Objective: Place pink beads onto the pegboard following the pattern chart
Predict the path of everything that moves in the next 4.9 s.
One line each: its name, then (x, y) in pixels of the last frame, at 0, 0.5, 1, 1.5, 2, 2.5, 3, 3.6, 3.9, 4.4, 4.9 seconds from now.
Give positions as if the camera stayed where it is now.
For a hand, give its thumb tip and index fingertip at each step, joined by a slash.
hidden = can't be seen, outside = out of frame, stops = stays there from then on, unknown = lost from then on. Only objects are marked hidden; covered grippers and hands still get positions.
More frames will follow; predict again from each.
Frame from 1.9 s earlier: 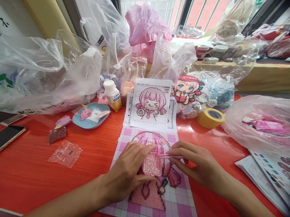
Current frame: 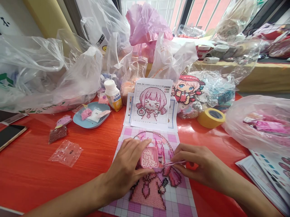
small pink bead tray: (150, 157) (151, 160) (153, 164) (152, 163) (149, 157) (150, 158) (150, 158) (152, 163) (154, 166) stops
pink tweezers: (174, 163) (174, 159) (170, 158) (173, 157) (174, 163) (174, 163) (174, 164) (174, 158) (171, 157) stops
left hand: (157, 170)/(151, 142) (158, 173)/(153, 144) (160, 180)/(157, 148) (159, 177)/(156, 147) (158, 169)/(152, 141) (157, 170)/(153, 142) (157, 171)/(153, 143) (159, 177)/(155, 146) (160, 183)/(156, 147) (162, 186)/(158, 149) (162, 186)/(160, 148)
right hand: (175, 164)/(173, 165) (176, 161)/(171, 161) (173, 161)/(167, 159) (174, 159)/(169, 158) (175, 164)/(173, 166) (175, 164)/(173, 166) (175, 164)/(173, 166) (175, 160)/(170, 158) (174, 159)/(167, 157) stops

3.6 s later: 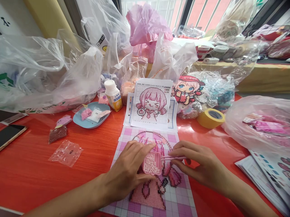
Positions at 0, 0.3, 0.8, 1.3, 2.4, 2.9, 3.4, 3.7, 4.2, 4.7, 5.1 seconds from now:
small pink bead tray: (152, 163) (154, 166) (154, 167) (154, 168) (150, 157) (150, 158) (150, 158) (150, 158) (153, 165) (155, 169) (153, 163)
pink tweezers: (174, 158) (171, 157) (169, 156) (169, 157) (174, 163) (173, 165) (173, 164) (174, 164) (173, 157) (169, 158) (174, 157)
left hand: (159, 177)/(155, 146) (160, 183)/(156, 147) (162, 186)/(158, 149) (162, 186)/(160, 148) (157, 169)/(153, 140) (157, 170)/(152, 141) (157, 169)/(153, 141) (156, 171)/(151, 142) (160, 180)/(157, 148) (162, 187)/(159, 150) (160, 179)/(157, 146)
right hand: (175, 160)/(170, 158) (174, 159)/(167, 157) (174, 158)/(166, 156) (175, 158)/(166, 156) (177, 165)/(171, 165) (175, 165)/(170, 166) (175, 165)/(169, 166) (175, 165)/(170, 165) (176, 158)/(169, 156) (173, 159)/(167, 157) (176, 158)/(170, 158)

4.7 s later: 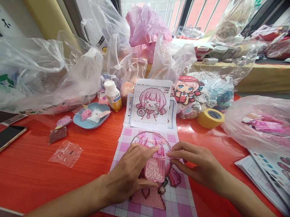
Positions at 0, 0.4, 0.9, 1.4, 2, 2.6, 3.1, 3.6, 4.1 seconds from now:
small pink bead tray: (155, 169) (152, 163) (150, 157) (150, 157) (149, 158) (154, 166) (154, 167) (142, 145) (136, 138)
pink tweezers: (169, 158) (174, 157) (174, 162) (173, 163) (174, 163) (172, 157) (170, 158) (176, 153) (176, 153)
left hand: (162, 187)/(159, 151) (160, 179)/(157, 146) (158, 170)/(151, 140) (157, 169)/(152, 139) (157, 170)/(153, 140) (160, 180)/(158, 148) (162, 183)/(159, 149) (146, 152)/(140, 130) (139, 144)/(134, 125)
right hand: (173, 159)/(167, 158) (176, 158)/(170, 158) (174, 162)/(172, 163) (173, 164)/(171, 166) (174, 164)/(171, 164) (175, 159)/(168, 157) (172, 160)/(167, 158) (175, 154)/(175, 156) (174, 154)/(175, 157)

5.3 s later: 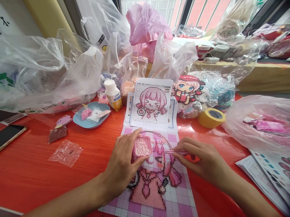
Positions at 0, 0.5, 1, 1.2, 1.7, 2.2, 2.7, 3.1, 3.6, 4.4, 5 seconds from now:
small pink bead tray: (143, 146) (144, 148) (143, 148) (143, 148) (145, 149) (151, 160) (154, 163) (154, 164) (147, 150) stops
pink tweezers: (176, 152) (176, 153) (175, 154) (175, 154) (176, 152) (175, 153) (170, 155) (169, 156) (176, 151) (175, 153) (175, 153)
left hand: (146, 152)/(142, 131) (144, 154)/(143, 130) (145, 154)/(144, 131) (146, 153)/(144, 131) (147, 156)/(144, 132) (154, 173)/(153, 141) (160, 180)/(157, 146) (161, 182)/(159, 147) (151, 159)/(147, 133) (151, 159)/(146, 134) (150, 161)/(148, 137)
right hand: (175, 154)/(174, 155) (174, 153)/(173, 155) (173, 154)/(173, 156) (173, 154)/(172, 155) (174, 153)/(172, 154) (174, 154)/(171, 152) (172, 157)/(167, 155) (172, 158)/(166, 157) (177, 153)/(173, 154) stops

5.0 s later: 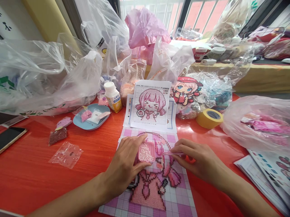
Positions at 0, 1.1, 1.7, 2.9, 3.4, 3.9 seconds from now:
small pink bead tray: (146, 153) (153, 162) (147, 153) (147, 152) (141, 144) (112, 141)
pink tweezers: (174, 154) (170, 158) (175, 152) (174, 152) (174, 151) (179, 138)
left hand: (150, 162)/(147, 138) (157, 178)/(155, 145) (150, 161)/(148, 138) (149, 159)/(147, 137) (142, 151)/(140, 127) (113, 145)/(111, 125)
right hand: (174, 155)/(172, 155) (170, 159)/(166, 159) (175, 153)/(174, 155) (173, 154)/(172, 155) (174, 152)/(172, 153) (180, 141)/(177, 139)

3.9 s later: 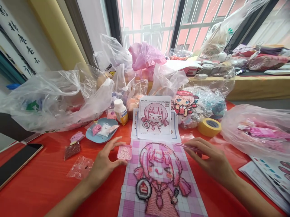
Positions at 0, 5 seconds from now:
small pink bead tray: (125, 153) (135, 145)
pink tweezers: (186, 146) (176, 142)
left hand: (125, 156)/(123, 137) (130, 165)/(130, 144)
right hand: (187, 149)/(184, 148) (180, 146)/(178, 145)

